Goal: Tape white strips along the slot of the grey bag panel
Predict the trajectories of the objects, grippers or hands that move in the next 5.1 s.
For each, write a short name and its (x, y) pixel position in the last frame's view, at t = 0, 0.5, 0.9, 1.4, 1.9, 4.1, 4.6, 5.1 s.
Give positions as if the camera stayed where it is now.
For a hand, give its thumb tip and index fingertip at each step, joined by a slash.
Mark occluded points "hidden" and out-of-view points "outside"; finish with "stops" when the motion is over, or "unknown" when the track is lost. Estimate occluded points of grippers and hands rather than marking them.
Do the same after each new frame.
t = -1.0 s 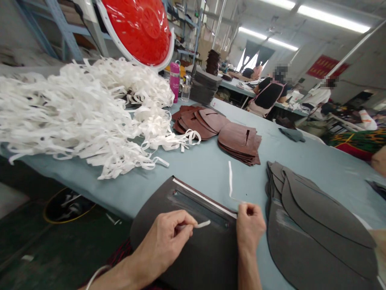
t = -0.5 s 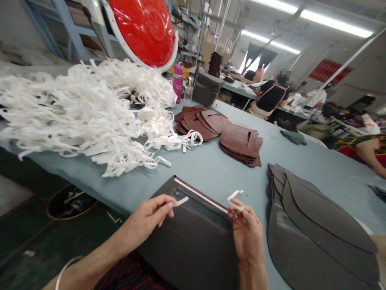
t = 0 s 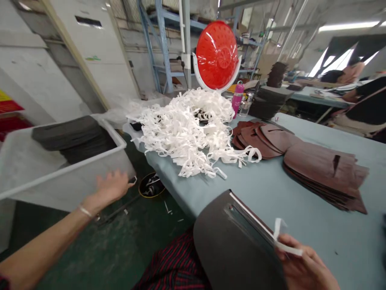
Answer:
long white tape strip: (279, 240) (277, 260) (288, 265) (267, 250) (264, 246) (262, 244) stops
right hand: (298, 249)/(295, 253) (285, 260)/(282, 273) (290, 265)/(287, 282) (310, 286)/outside (301, 282)/outside unknown

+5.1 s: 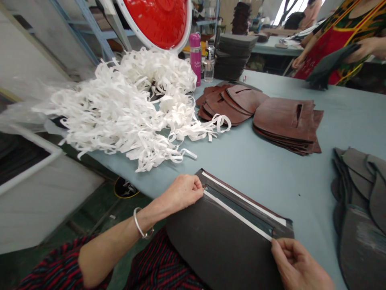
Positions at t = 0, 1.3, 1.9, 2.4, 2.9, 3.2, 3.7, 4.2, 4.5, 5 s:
grey bag panel with slot: (223, 238) (223, 238) (223, 238) (223, 238) (215, 225) (216, 220) (222, 217) (221, 218) stops
long white tape strip: (237, 215) (237, 214) (236, 214) (232, 212) (226, 203) (223, 198) (229, 197) (239, 213) (224, 196) (244, 220)
left hand: (200, 190)/(201, 193) (193, 209)/(219, 202) (197, 209)/(218, 201) (209, 220)/(230, 211) (198, 187)/(206, 179) (198, 177)/(198, 159) (205, 183)/(204, 178) (204, 184)/(213, 176) (204, 183)/(212, 177) (205, 184)/(213, 181)
right hand: (272, 240)/(275, 251) (279, 240)/(279, 252) (279, 242)/(279, 252) (278, 243)/(279, 252) (243, 225)/(243, 230) (226, 200)/(225, 195) (231, 193)/(231, 198) (217, 185)/(208, 180) (226, 197)/(219, 191) (222, 188)/(217, 185)

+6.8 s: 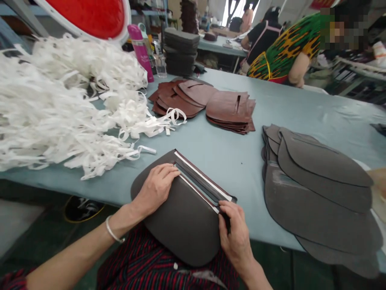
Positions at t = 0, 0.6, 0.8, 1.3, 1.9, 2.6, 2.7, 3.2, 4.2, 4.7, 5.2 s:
grey bag panel with slot: (183, 209) (177, 203) (175, 201) (174, 200) (175, 200) (174, 200) stops
long white tape strip: (197, 191) (190, 187) (186, 182) (184, 180) stops
left hand: (173, 180)/(183, 175) (179, 187)/(188, 181) (185, 200)/(193, 189) (185, 200)/(191, 189) (186, 208)/(200, 200) (185, 206)/(194, 202) (184, 206)/(194, 202) (184, 205)/(191, 200) (181, 204)/(189, 193) (180, 203)/(190, 191) (179, 206)/(190, 191)
right hand: (224, 217)/(221, 208) (210, 209)/(204, 203) (207, 205)/(203, 202) (203, 200)/(202, 206) (208, 214)/(200, 205) (202, 205)/(201, 210) (202, 205)/(201, 209) (202, 201)/(201, 204) (204, 213)/(197, 206) (204, 215)/(198, 206) (209, 216)/(201, 207)

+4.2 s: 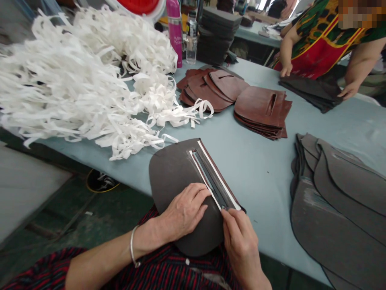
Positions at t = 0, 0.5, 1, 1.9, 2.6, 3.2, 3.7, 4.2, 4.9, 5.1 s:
grey bag panel with slot: (193, 197) (195, 197) (195, 199) (203, 208) (202, 208) (203, 208) (200, 204) (204, 205) (206, 200) (205, 201)
long white tape strip: (205, 181) (208, 182) (207, 183) (210, 180) (209, 181) (211, 183) (212, 184) (215, 187) (226, 204) (222, 201)
left hand: (204, 205)/(213, 196) (202, 204)/(214, 193) (201, 207)/(214, 194) (214, 208)/(221, 192) (217, 206)/(224, 195) (223, 216)/(230, 206) (225, 219)/(233, 206) (217, 217)/(229, 208) (195, 168)/(203, 162) (196, 172)/(203, 165)
right hand: (226, 220)/(220, 212) (227, 224)/(221, 212) (234, 227)/(224, 213) (228, 198)/(222, 195) (235, 213)/(230, 205) (237, 219)/(230, 209) (244, 221)/(237, 211) (237, 227)/(230, 219) (206, 173)/(201, 166) (203, 175)/(198, 169)

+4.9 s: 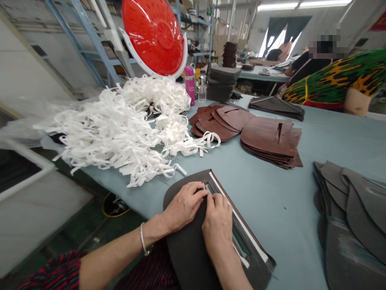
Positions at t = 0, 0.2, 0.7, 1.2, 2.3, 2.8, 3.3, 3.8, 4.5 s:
grey bag panel with slot: (211, 238) (211, 239) (200, 252) (201, 244) (203, 250) (204, 246) (199, 241) (200, 240) (201, 243)
long white tape strip: (234, 246) (230, 242) (215, 226) (217, 232) (218, 232) (216, 227) (213, 221) (210, 211) (212, 214)
left hand: (201, 199)/(209, 192) (202, 203)/(210, 195) (200, 200)/(210, 196) (201, 209)/(213, 206) (200, 210)/(214, 207) (205, 230)/(220, 228) (198, 205)/(206, 204) (194, 201)/(208, 199) (198, 201)/(212, 200)
right hand: (212, 205)/(207, 196) (208, 207)/(204, 200) (226, 245)/(220, 240) (225, 213)/(222, 200) (244, 248)/(239, 237) (232, 257)/(223, 237) (227, 222)/(219, 216) (218, 212)/(213, 201) (220, 212)/(214, 204)

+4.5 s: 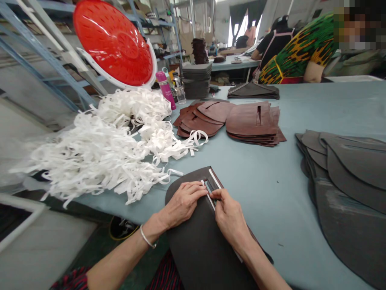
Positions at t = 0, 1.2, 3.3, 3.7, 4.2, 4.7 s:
grey bag panel with slot: (208, 235) (209, 237) (218, 198) (208, 197) (208, 197) (228, 214)
long white tape strip: (213, 206) (221, 221) (200, 208) (198, 208) (198, 208) (233, 224)
curled white tape strip: (176, 172) (176, 172) hidden (174, 173) (223, 176) (241, 218)
left hand: (197, 198)/(209, 194) (207, 213)/(217, 204) (185, 183)/(188, 175) (154, 183)/(157, 172) (211, 199)/(209, 179) (207, 201)/(209, 208)
right hand: (219, 201)/(212, 196) (256, 227)/(250, 221) (199, 202)/(198, 197) (178, 168)/(180, 171) (227, 187)/(226, 190) (275, 227)/(270, 230)

